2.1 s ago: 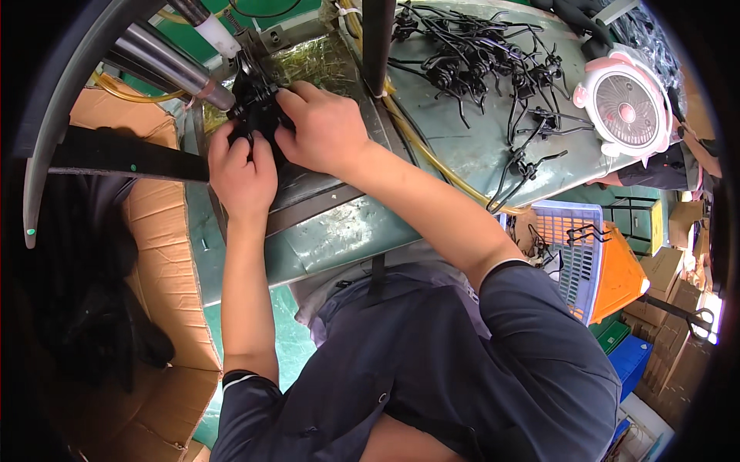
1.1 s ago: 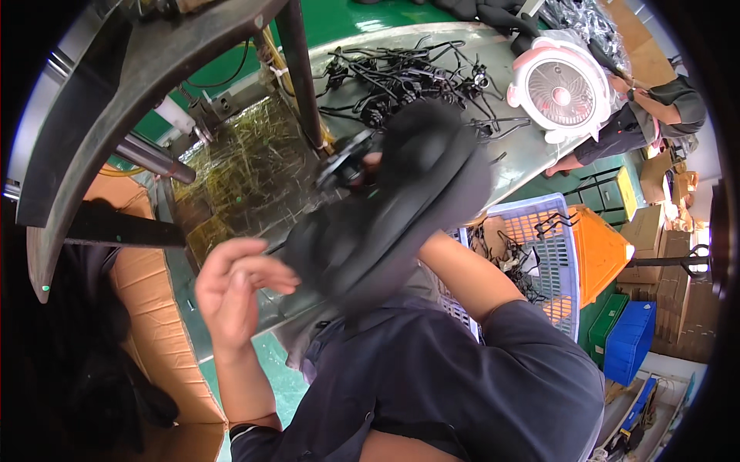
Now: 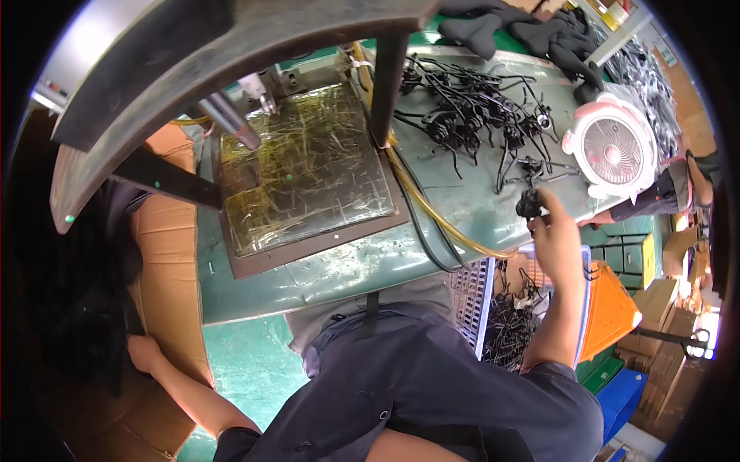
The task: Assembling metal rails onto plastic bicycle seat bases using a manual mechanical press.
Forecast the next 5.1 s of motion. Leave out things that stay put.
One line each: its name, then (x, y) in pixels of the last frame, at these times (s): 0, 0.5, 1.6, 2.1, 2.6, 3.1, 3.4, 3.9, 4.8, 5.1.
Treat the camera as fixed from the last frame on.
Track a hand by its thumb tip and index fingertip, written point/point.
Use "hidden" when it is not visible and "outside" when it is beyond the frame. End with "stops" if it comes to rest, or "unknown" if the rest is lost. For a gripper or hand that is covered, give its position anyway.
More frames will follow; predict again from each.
black bicycle seat: (133, 318) (203, 279) (329, 258) (323, 257) (299, 189) (280, 163) (284, 169) (430, 237) hidden hidden
black bicycle seat: hidden hidden hidden hidden hidden hidden hidden hidden (119, 216) (127, 186)
black metal seat rail with clamp: (530, 204) (498, 206) (357, 270) (343, 273) (300, 178) (271, 140) (277, 148) (413, 180) hidden hidden
black metal seat rail with clamp: (532, 169) (532, 169) (532, 169) (532, 169) (532, 169) (532, 169) (532, 169) (532, 169) (523, 170) (542, 202)
left hand: (143, 337)/(135, 340) (204, 317)/(192, 309) (268, 231)/(278, 220) (278, 237)/(280, 221) (293, 219)/(280, 221) (273, 180)/(263, 183) (275, 182)/(250, 166) (282, 246)/(301, 217) (122, 239)/(102, 228) (126, 215)/(104, 199)
right hand: (538, 221)/(535, 191) (503, 212)/(506, 180) (348, 287)/(324, 251) (339, 283)/(304, 256) (309, 211)/(321, 157) (281, 168)/(293, 122) (283, 168)/(315, 115) (405, 200)/(409, 170) (532, 190)/(527, 161) (553, 208)/(545, 197)

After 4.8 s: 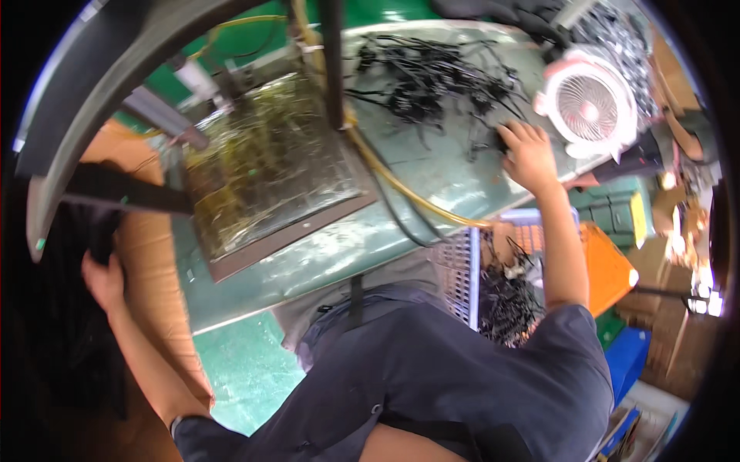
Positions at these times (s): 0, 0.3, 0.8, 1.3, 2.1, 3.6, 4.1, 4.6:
black bicycle seat: (102, 234) (105, 204) (119, 228) (218, 256) (285, 244) (281, 242) (259, 207) (245, 160)
black metal seat rail with clamp: (499, 139) (522, 170) (528, 162) (534, 161) (325, 249) (304, 255) (254, 186) (237, 136)
left hand: (107, 257)/(86, 250) (108, 233)/(84, 220) (139, 255)/(146, 251) (252, 291)/(249, 281) (227, 226)/(233, 210) (220, 229)/(229, 213) (251, 224)/(235, 222) (237, 167)/(230, 182)
right hand: (511, 158)/(503, 129) (535, 175)/(525, 164) (523, 172)/(523, 142) (524, 174)/(526, 136) (321, 261)/(294, 227) (303, 263)/(272, 243) (277, 211)/(258, 157) (258, 164)/(262, 128)

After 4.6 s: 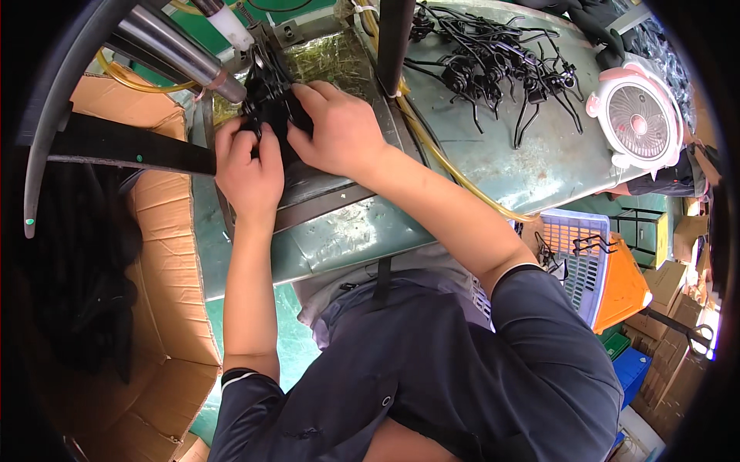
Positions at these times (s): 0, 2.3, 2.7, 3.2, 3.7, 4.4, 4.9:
black bicycle seat: hidden (99, 204) (179, 205) (191, 243) (288, 217) (309, 229) (317, 229)
black metal seat rail with clamp: (536, 89) (543, 119) (534, 153) (539, 154) (514, 153) (369, 229) (357, 241)
left hand: (265, 128)/(257, 144) (117, 188)/(112, 199) (182, 211)/(174, 222) (184, 247)/(176, 207) (258, 221)/(239, 211) (258, 205)/(266, 191) (255, 206)/(270, 193)
right hand: (290, 126)/(296, 88) (567, 147)/(565, 135) (563, 191)/(553, 178) (518, 163)/(527, 133) (481, 170)/(498, 122) (356, 248)/(325, 211) (345, 259)/(311, 225)

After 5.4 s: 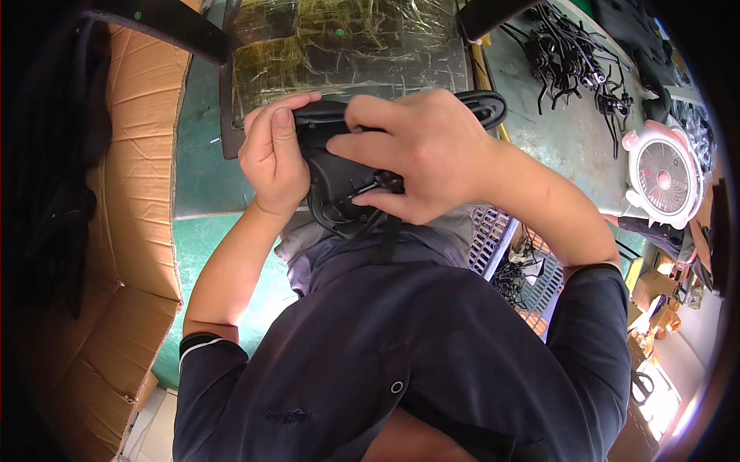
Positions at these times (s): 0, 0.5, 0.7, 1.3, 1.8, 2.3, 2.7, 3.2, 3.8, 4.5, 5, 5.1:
black bicycle seat: (353, 159) (347, 63) (343, 39) (341, 22) (487, 105) hidden hidden hidden hidden hidden hidden hidden
black bicycle seat: hidden hidden hidden hidden hidden hidden hidden hidden (110, 126) (108, 146) (242, 155) (294, 140)
black metal seat rail with clamp: (387, 180) (352, 34) (344, 17) outside (470, 66) hidden hidden hidden hidden hidden hidden hidden
black metal seat rail with clamp: hidden (527, 57) (527, 57) (527, 57) (527, 57) (527, 57) (517, 36) (553, 78) (540, 107) (550, 132) (567, 138) (569, 146)
left hand: (283, 110)/(302, 100) (317, 93)/(302, 77) (325, 62)/(307, 74) (320, 35)/(278, 5) (352, 95)/(375, 70) (258, 138)/(264, 110) (94, 169)/(85, 168) (121, 125)/(88, 125) (120, 147)/(94, 134) (68, 183)/(71, 170) (153, 182)/(171, 155) (204, 156)/(215, 129)
right hand: (370, 193)/(346, 149) (362, 105)/(373, 28) (352, 66)/(376, 29) (341, 25)/outside (474, 118)/(515, 70) outside (509, 44)/(532, 18) (550, 114)/(567, 93) (588, 150)/(595, 147) (512, 128)/(528, 135) (578, 177)/(588, 160) (575, 166)/(587, 148)

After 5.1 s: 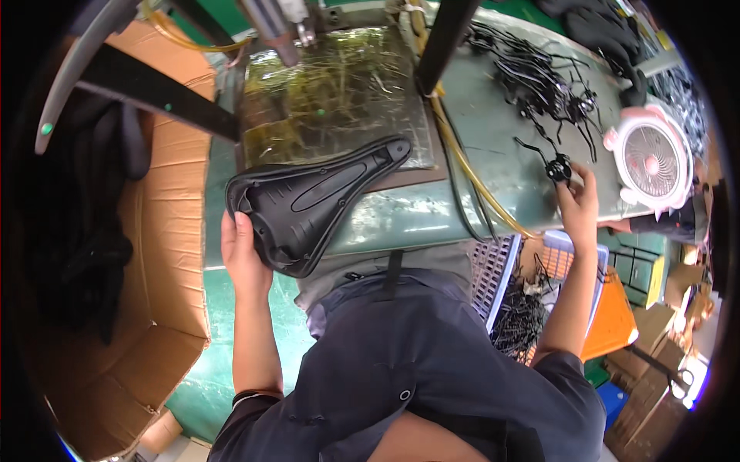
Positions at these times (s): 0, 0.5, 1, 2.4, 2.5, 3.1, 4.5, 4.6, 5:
black bicycle seat: (303, 202) (335, 206) (361, 226) (333, 126) (332, 123) (324, 101) hidden hidden hidden
black metal seat rail with clamp: (558, 169) (567, 187) (405, 238) (327, 114) (326, 111) (315, 80) hidden hidden hidden
left hand: (231, 215)/(239, 194) (290, 189)/(276, 163) (304, 184)/(313, 172) (318, 151)/(305, 155) (318, 146)/(305, 152) (310, 110)/(285, 98) (126, 202)/(125, 195) (103, 228)/(98, 227) (75, 306)/(78, 314)
right hand: (561, 187)/(570, 166) (546, 188)/(562, 167) (381, 253)/(372, 205) (342, 157)/(364, 113) (339, 150)/(361, 111) (321, 109)/(358, 70) (492, 98)/(500, 77) (518, 109)/(514, 96) (599, 115)/(598, 103)

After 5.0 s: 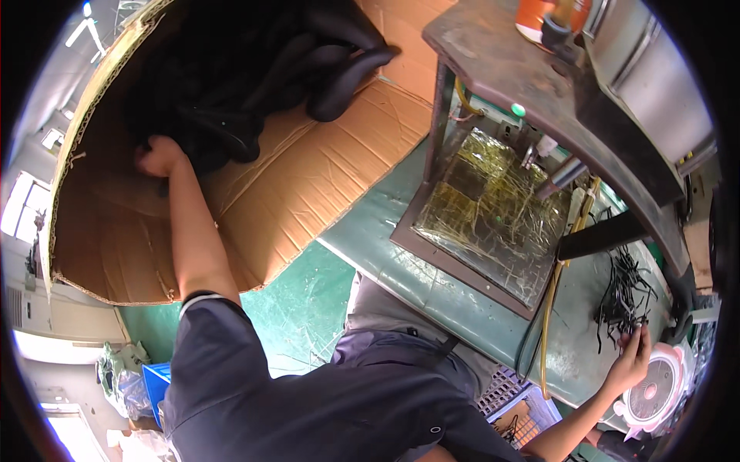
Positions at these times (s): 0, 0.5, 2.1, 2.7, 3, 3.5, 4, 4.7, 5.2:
black bicycle seat: hidden hidden hidden (346, 136) (346, 136) (350, 198) (418, 273) (478, 290) (469, 288)
black metal seat rail with clamp: (624, 323) hidden hidden (581, 327) (579, 324) (574, 315) (588, 347) (516, 350) (503, 329)
heap of black bicycle seats: (237, 81) (227, 87) (231, 82) (248, 86) (251, 87) (252, 119) stops
left hand: (146, 138)/(139, 146) (121, 85)/(108, 76) (149, 96)/(156, 112) (303, 72)/(267, 71) (345, 91)/(329, 79) (377, 263)/(347, 210) (461, 312)/(475, 291) (482, 263)/(492, 240) (466, 234)/(475, 232)
right hand: (635, 332)/(639, 324) (648, 366)/(648, 359) (577, 365)/(575, 364) (574, 342)/(566, 350) (573, 337)/(586, 340) (563, 314)/(588, 301) (574, 349)/(598, 325) (492, 344)/(523, 317) (485, 328)/(503, 298)

